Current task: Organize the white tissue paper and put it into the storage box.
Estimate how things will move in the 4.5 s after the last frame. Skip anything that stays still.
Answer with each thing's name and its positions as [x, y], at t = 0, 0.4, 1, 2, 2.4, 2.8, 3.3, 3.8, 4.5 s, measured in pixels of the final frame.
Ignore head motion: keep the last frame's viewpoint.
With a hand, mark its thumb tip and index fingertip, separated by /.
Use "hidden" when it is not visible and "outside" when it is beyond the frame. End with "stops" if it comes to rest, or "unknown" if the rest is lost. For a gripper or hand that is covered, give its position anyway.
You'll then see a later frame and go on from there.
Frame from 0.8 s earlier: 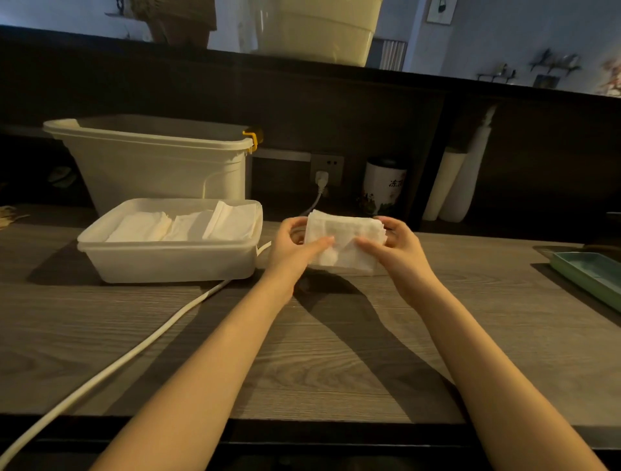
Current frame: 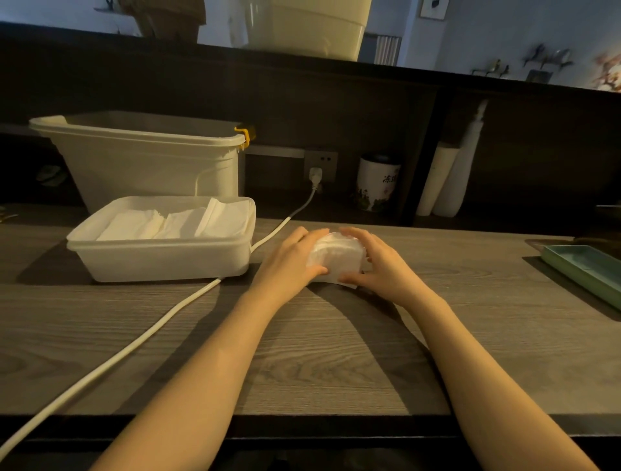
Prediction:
stack of white tissues: [337, 258] [342, 256] [318, 224] [202, 218] [193, 221] [197, 226] [188, 224] outside outside
shallow white plastic storage box: [165, 246] [165, 246] [165, 246] [165, 246] [165, 246] [165, 246] [165, 246] [165, 246] [182, 246]
left hand: [330, 264]/[327, 220] [347, 268]/[332, 242] [321, 199]/[318, 197] [178, 218]/[178, 210] [174, 225]/[166, 188] [187, 237]/[188, 209] [178, 205]/[186, 194] [103, 189]/[117, 195] [109, 221]/[96, 221]
right hand: [337, 275]/[340, 225] [354, 229]/[365, 205] [322, 168]/[318, 154] [232, 193]/[224, 185] [245, 192]/[242, 179] [237, 211]/[240, 201] [232, 209]/[237, 182] [246, 211]/[248, 199] [252, 212]/[266, 209]

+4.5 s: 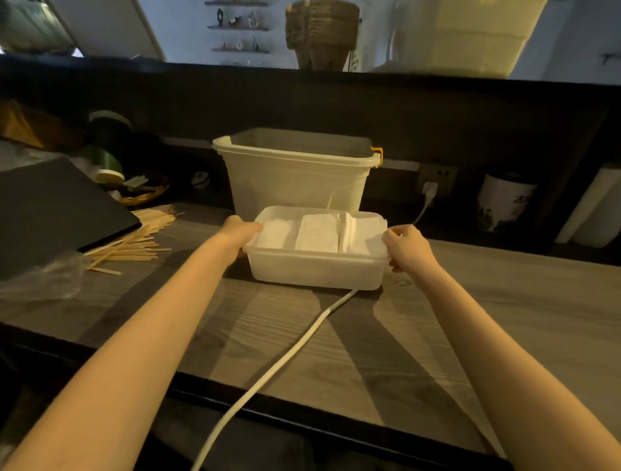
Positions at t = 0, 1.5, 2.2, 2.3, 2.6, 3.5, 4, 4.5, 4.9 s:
shallow white plastic storage box: [317, 255] outside [220, 29] [222, 33] [224, 14] [245, 23] [244, 21] [250, 28] [250, 28]
stack of brown pulp cup carriers: [322, 34] [322, 34] [322, 34] [322, 34] [322, 34] [315, 16] [313, 11] outside outside
left hand: [262, 228]/[248, 225] outside [200, 8]/[174, 43] [208, 13]/[182, 52] outside [267, 14]/[273, 27] [268, 6]/[274, 12] outside outside
right hand: [383, 230]/[391, 225] outside [237, 6]/[250, 12] [241, 11]/[253, 12] outside [318, 18]/[317, 16] [322, 26]/[314, 7] outside outside

